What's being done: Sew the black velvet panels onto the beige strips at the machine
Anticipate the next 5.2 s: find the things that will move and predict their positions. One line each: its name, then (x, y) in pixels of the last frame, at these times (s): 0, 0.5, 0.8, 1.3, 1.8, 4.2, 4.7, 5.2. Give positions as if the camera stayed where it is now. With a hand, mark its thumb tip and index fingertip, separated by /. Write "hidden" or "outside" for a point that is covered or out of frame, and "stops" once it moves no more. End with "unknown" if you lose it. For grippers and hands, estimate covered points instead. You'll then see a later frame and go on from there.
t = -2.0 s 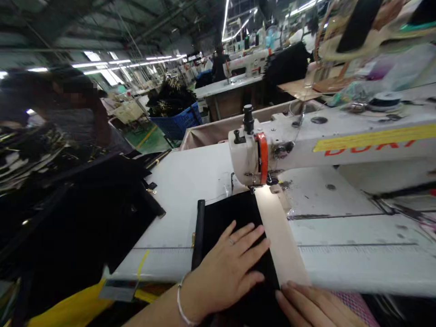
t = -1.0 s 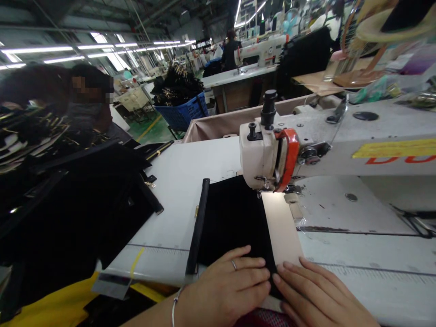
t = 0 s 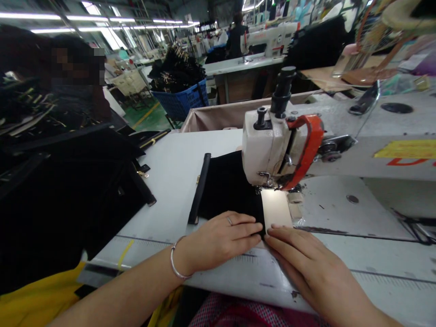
black velvet panel: (228, 189) (226, 179) (227, 170) (227, 161) (228, 157) hidden hidden hidden
beige strip: (276, 207) (274, 202) (274, 199) (270, 194) (270, 191) hidden hidden hidden
left hand: (250, 244)/(262, 239) (249, 229)/(261, 227) (247, 215)/(259, 214) (249, 200)/(258, 200) (249, 190)/(255, 194) unknown
right hand: (284, 258)/(268, 240) (280, 245)/(266, 227) (277, 234)/(264, 217) (272, 221)/(263, 204) (271, 216)/(263, 198) unknown

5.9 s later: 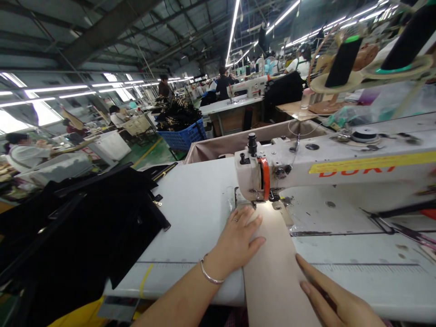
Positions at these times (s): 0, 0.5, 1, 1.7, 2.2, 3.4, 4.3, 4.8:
black velvet panel: (116, 232) (98, 242) (130, 236) (190, 263) (245, 272) (240, 274) (240, 268) (237, 248)
beige strip: (274, 271) (270, 262) (266, 255) (273, 273) (291, 274) (288, 272) (286, 266) (277, 246)
left hand: (263, 241)/(263, 219) (146, 217)/(151, 201) (157, 221)/(164, 208) (186, 182)/(195, 182) (251, 215)/(252, 216) (255, 244)/(259, 227) (265, 288)/(271, 254) (260, 259)/(265, 237)

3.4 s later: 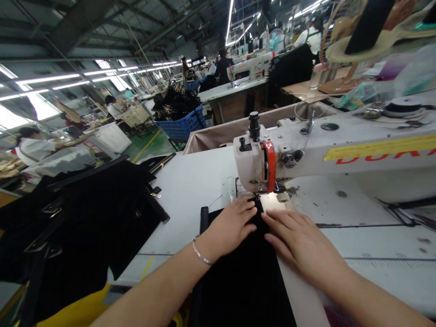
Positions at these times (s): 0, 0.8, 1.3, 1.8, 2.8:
black velvet panel: (242, 268) (242, 266) (238, 242) (234, 223) (228, 190)
beige strip: (294, 268) (292, 262) (282, 240) (279, 227) (271, 206)
left hand: (258, 238)/(263, 219) (269, 284)/(276, 249) (263, 254)/(269, 231) (262, 291)/(272, 287) (252, 229)/(262, 226)

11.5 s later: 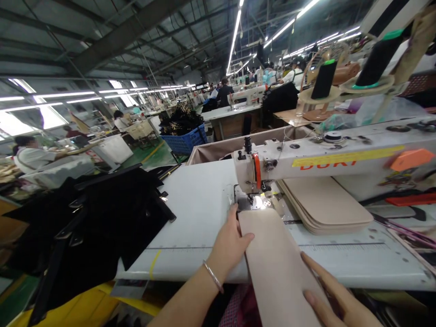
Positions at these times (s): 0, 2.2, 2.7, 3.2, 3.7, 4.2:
black velvet panel: (123, 223) (136, 199) (215, 228) (228, 251) (239, 248) (238, 246)
beige strip: (276, 271) (261, 235) (265, 248) (276, 256) (279, 253) (279, 251)
left hand: (252, 234)/(247, 213) (158, 199)/(163, 197) (229, 201)/(225, 194) (238, 210)/(239, 210) (244, 205)/(243, 205) (250, 211)/(253, 209)
right hand: (307, 286)/(303, 253) (261, 227)/(256, 212) (261, 222)/(253, 208) (262, 220)/(255, 207) (259, 222)/(254, 206) (260, 223)/(255, 208)

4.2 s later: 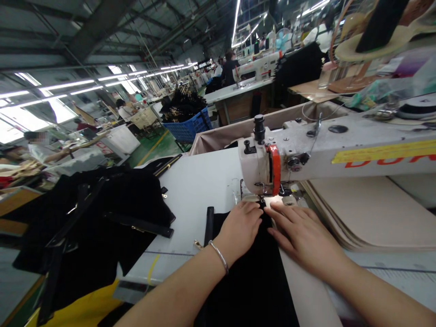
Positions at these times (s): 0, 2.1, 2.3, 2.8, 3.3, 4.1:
black velvet panel: (245, 268) (244, 241) (241, 232) (239, 217) (234, 194) (231, 171)
beige strip: (298, 271) (289, 242) (287, 233) (283, 222) (279, 211) (274, 200)
left hand: (260, 215)/(263, 212) (268, 264)/(275, 244) (270, 302)/(281, 292) (261, 274)/(273, 271) (255, 235)/(266, 235) (249, 199)/(260, 200)

